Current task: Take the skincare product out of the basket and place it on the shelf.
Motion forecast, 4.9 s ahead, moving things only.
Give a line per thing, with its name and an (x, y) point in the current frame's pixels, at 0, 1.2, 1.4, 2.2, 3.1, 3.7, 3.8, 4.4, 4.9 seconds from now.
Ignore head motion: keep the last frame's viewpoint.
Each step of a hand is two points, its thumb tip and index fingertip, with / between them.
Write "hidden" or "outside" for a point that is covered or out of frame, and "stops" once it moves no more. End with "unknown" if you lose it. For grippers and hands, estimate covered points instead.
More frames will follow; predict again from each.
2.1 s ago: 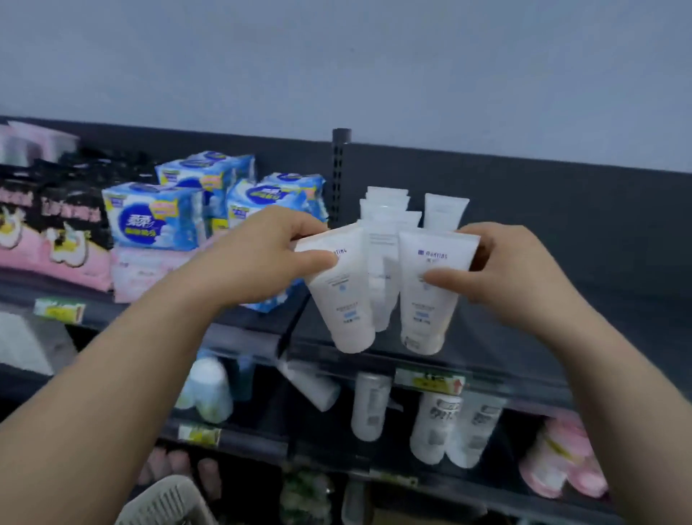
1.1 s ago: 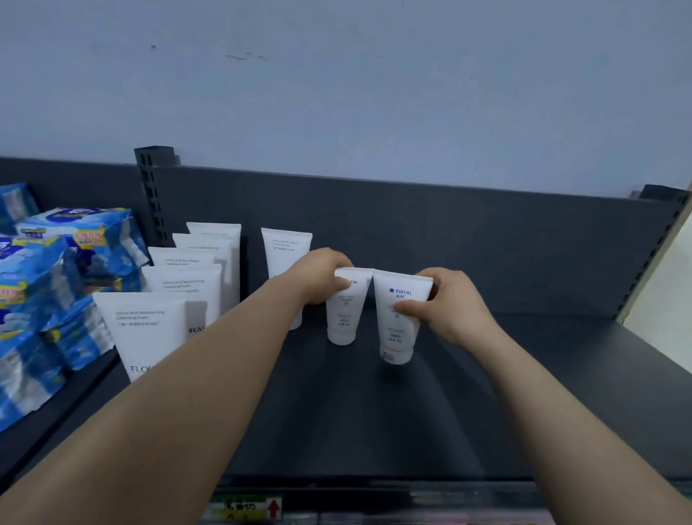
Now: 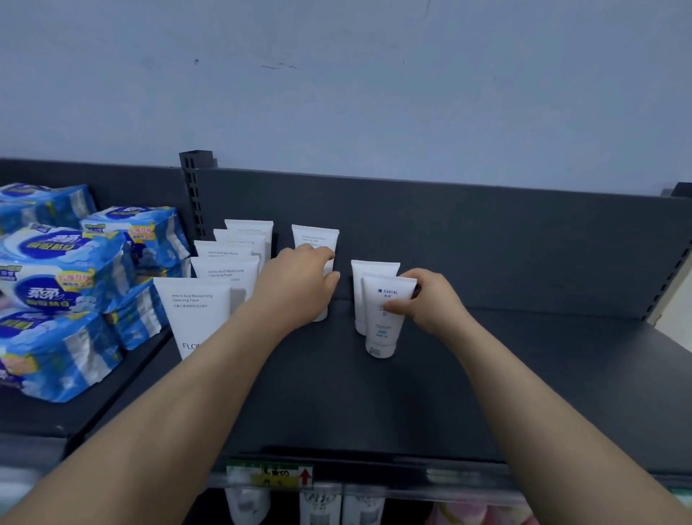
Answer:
left hand: (335, 266)/(331, 249) outside outside outside outside outside outside outside outside
right hand: (385, 307)/(394, 290) outside outside outside outside outside outside outside outside

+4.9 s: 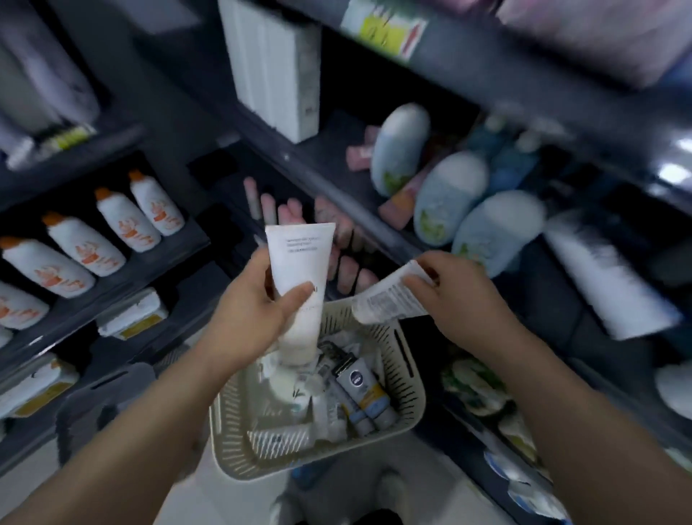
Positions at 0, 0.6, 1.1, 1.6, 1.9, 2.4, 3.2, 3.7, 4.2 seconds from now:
large white Floral tube: (299, 290) hidden hidden outside outside outside outside outside hidden
small white tube with blue logo: (391, 297) hidden hidden outside outside outside outside stops

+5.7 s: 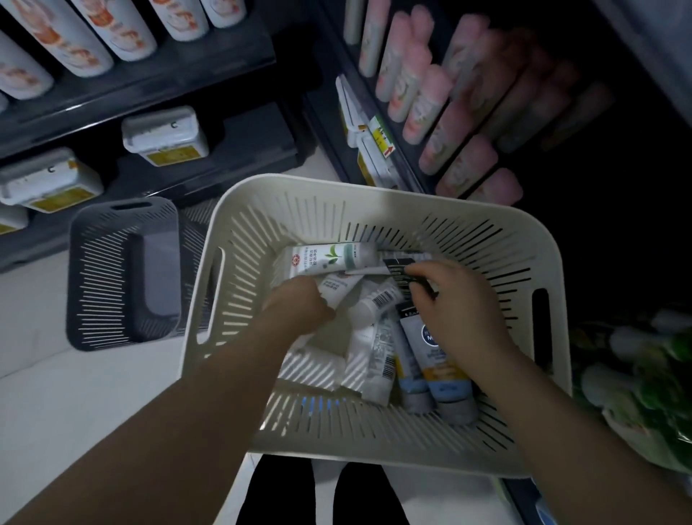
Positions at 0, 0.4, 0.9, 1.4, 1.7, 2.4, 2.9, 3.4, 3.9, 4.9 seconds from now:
white tube with green leaf print: (330, 294) (286, 283) (276, 275) outside hidden hidden hidden hidden hidden hidden
white tube with green leaf print: (330, 258) (328, 259) (324, 262) outside hidden hidden hidden hidden hidden hidden
left hand: (333, 314)/(315, 294) (292, 326)/(263, 300) (293, 296)/(256, 287) unknown
right hand: (416, 281)/(408, 263) (347, 266)/(341, 260) (347, 268)/(343, 247) unknown

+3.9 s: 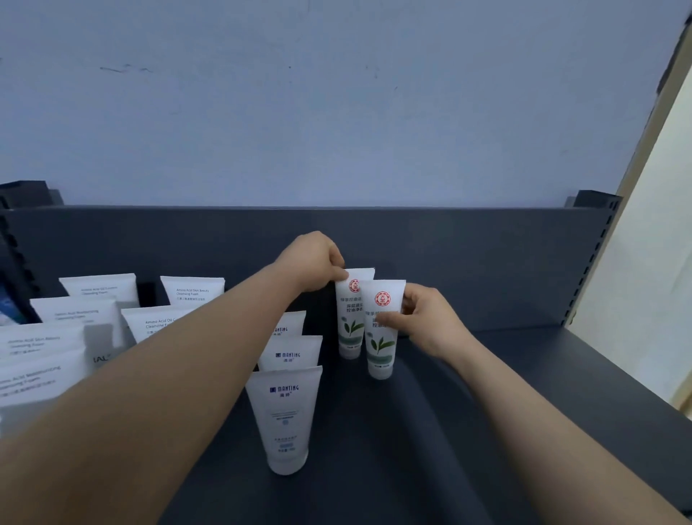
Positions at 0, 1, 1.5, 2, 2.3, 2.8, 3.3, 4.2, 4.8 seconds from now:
left hand: (347, 273)/(342, 269) (321, 282)/(308, 264) outside unknown
right hand: (380, 319)/(376, 303) (393, 315)/(402, 281) outside unknown

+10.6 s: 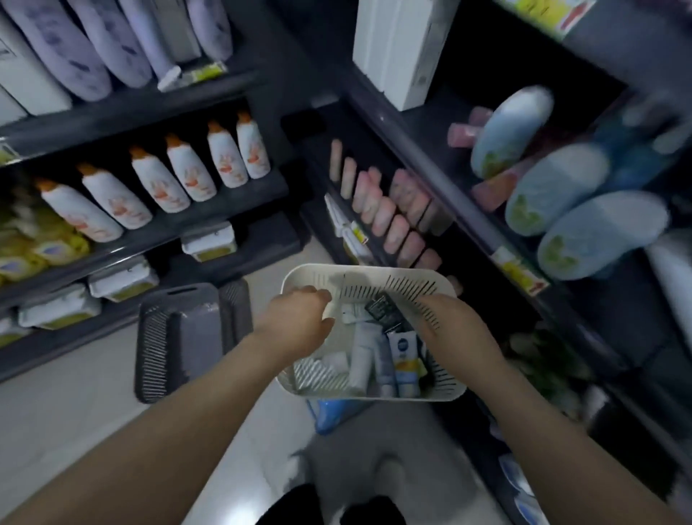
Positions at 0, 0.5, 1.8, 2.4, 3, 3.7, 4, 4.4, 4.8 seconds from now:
large white Floral tube: (362, 357) (362, 357) (317, 323) (312, 307) (480, 271) hidden hidden hidden hidden
white tube with green leaf print: (356, 313) (356, 313) (346, 311) (345, 292) (638, 296) hidden hidden hidden hidden
left hand: (333, 316)/(328, 298) (356, 334)/(346, 327) (314, 306)/(308, 298) (309, 290)/(303, 280) (501, 223)/(485, 219) unknown
right hand: (418, 320)/(413, 311) (396, 323)/(392, 309) (360, 329)/(356, 322) (346, 285)/(343, 285) (653, 254)/(637, 243) unknown

